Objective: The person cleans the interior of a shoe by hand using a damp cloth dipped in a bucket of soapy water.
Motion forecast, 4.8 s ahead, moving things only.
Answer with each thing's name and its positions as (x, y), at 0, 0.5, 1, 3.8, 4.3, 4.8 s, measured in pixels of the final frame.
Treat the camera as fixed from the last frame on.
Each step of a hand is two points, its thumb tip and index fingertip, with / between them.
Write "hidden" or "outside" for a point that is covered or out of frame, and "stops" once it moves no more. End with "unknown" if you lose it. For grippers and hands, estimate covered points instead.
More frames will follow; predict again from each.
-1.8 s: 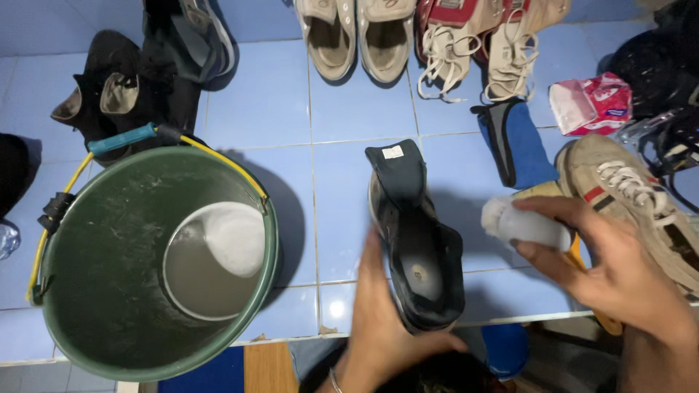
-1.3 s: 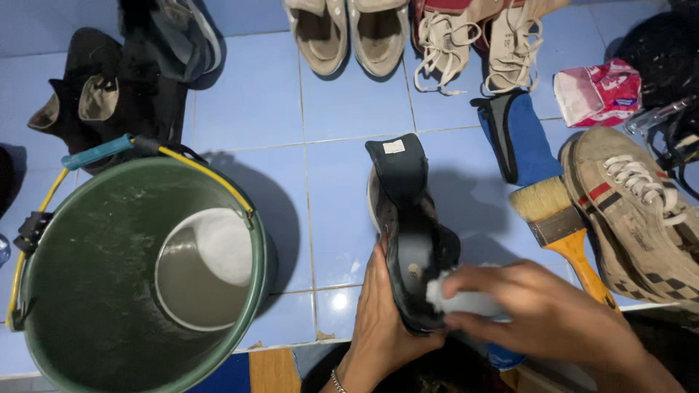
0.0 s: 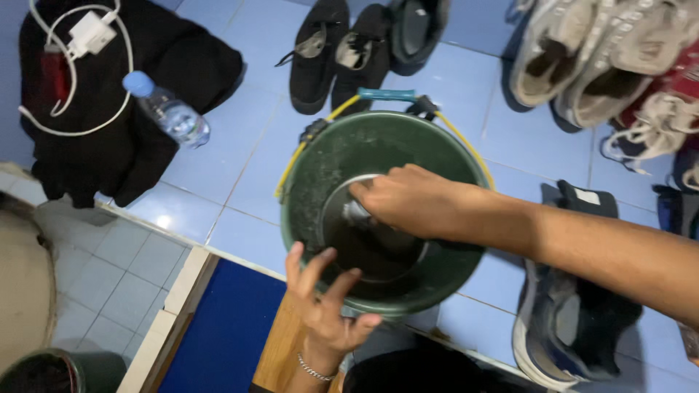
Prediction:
white scrub brush: (358, 211) (352, 201) (365, 226) (370, 213) (385, 237) (381, 237)
left hand: (375, 329)/(355, 278) (378, 333)/(359, 283) (377, 331)/(357, 284) outside (354, 326)/(341, 275) (356, 325)/(341, 278)
right hand: (380, 217)/(372, 204) (365, 189)/(382, 208) (386, 237)/(372, 220) (376, 241)/(389, 217) (379, 247)/(375, 210) (382, 267)/(392, 242)

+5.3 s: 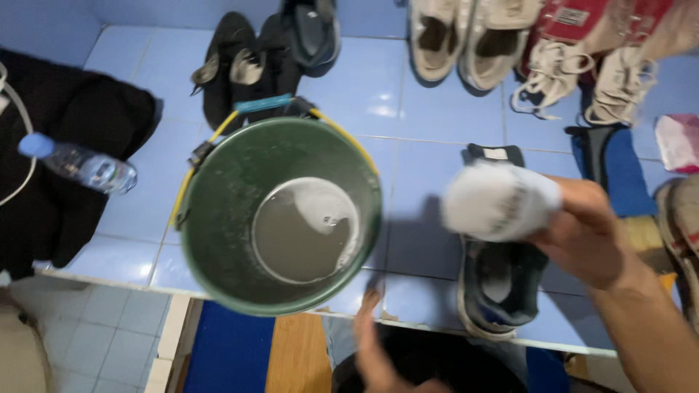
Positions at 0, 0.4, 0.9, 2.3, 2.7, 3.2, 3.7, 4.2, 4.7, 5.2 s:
white scrub brush: (500, 203) (493, 267) (491, 266) (594, 189) (537, 210) (544, 180) (543, 227) (487, 272) (497, 232) (523, 205)
dark grey and navy sneaker: (499, 257) (484, 227) (493, 227) (494, 234) (490, 241) (485, 233) (495, 230) (499, 230) (493, 230) (487, 232)
left hand: (419, 379)/(373, 306) (530, 328)/(456, 247) (513, 317)/(444, 244) (524, 327)/(442, 238) (513, 308)/(443, 240) (507, 309)/(448, 241) (510, 305)/(448, 238) (513, 307)/(453, 242) (509, 308)/(446, 240) (511, 303)/(447, 240)
right hand: (547, 230)/(509, 223) (491, 309)/(503, 293) (486, 290)/(509, 285) (575, 238)/(590, 238) (524, 250)/(536, 244) (532, 227)/(540, 230) (547, 269)/(556, 261) (481, 299)/(504, 282) (487, 255)/(505, 250) (500, 217)/(535, 236)

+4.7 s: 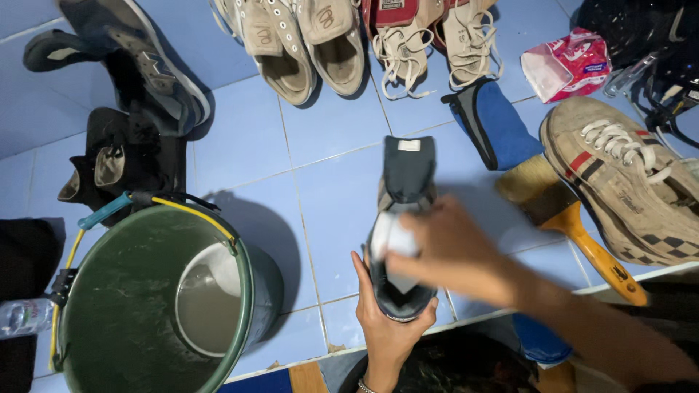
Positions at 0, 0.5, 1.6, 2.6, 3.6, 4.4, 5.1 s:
white scrub brush: (393, 237) (399, 207) (388, 233) (391, 237) (397, 277) (394, 257) (393, 248)
dark grey and navy sneaker: (405, 227) (403, 230) (392, 214) (394, 211) (401, 212) stops
left hand: (433, 304)/(353, 261) (435, 297)/(355, 260) (435, 294)/(354, 260) (435, 295)/(357, 255) (436, 298)/(355, 257) (434, 297)/(360, 257) (432, 298)/(369, 252)
right hand: (389, 265)/(407, 251) (383, 226)/(422, 232) (381, 235)/(410, 230) (391, 268)/(409, 253) (402, 289)/(420, 267) (392, 274)/(407, 257) (386, 256)/(411, 251)

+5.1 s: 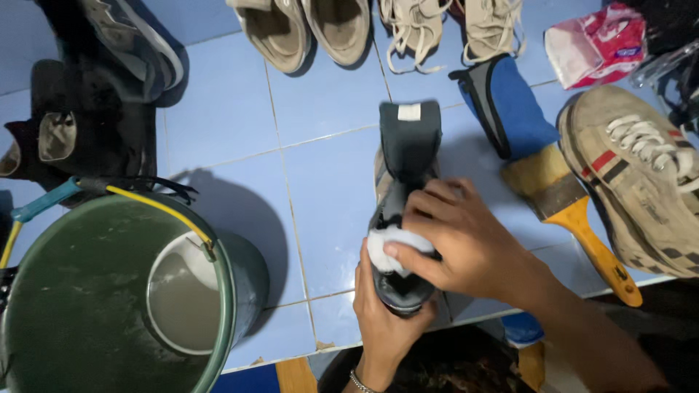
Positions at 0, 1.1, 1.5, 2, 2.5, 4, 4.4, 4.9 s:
white scrub brush: (396, 250) (379, 272) (379, 272) (379, 272) (372, 236) (383, 222) (381, 234) (382, 224)
dark grey and navy sneaker: (406, 207) (386, 226) (389, 228) (388, 226) (386, 219) (388, 220) (392, 214) (389, 214)
left hand: (433, 303)/(367, 250) (402, 306)/(342, 274) (418, 305)/(344, 270) (417, 303)/(345, 267) (413, 305)/(343, 268) (412, 299)/(340, 266) stops
right hand: (391, 264)/(419, 258) (550, 264)/(560, 238) (491, 148)/(522, 111) (457, 224)/(468, 184) (378, 291)/(390, 262) (384, 256)/(398, 263) (391, 271)/(397, 268) (402, 256)/(403, 261)

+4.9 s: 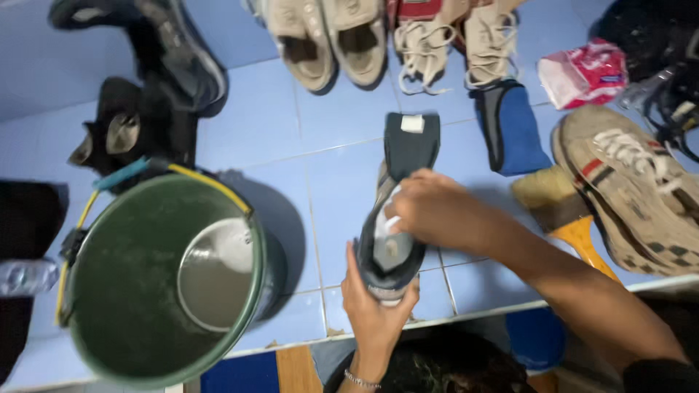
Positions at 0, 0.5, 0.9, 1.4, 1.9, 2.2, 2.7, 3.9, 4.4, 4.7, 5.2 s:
white scrub brush: (391, 218) (390, 220) (392, 215) (393, 221) (388, 242) (409, 221) (405, 221) (390, 250) (385, 258) (379, 234) (380, 244)
left hand: (418, 290)/(351, 251) (416, 285)/(352, 252) (416, 287)/(355, 252) (418, 292)/(358, 253) (415, 296)/(355, 255) (413, 292)/(344, 254) (416, 288)/(343, 253) (420, 289)/(359, 251) (421, 290)/(363, 253) stops
right hand: (409, 246)/(409, 250) (413, 243)/(409, 257) (400, 249)/(404, 248) (417, 236)/(418, 249) (407, 269)/(405, 270) (443, 212)/(427, 220) (425, 250)/(421, 237) (396, 259)/(404, 258) (382, 267)/(387, 260) (367, 265)/(397, 265) (379, 275)/(385, 260)

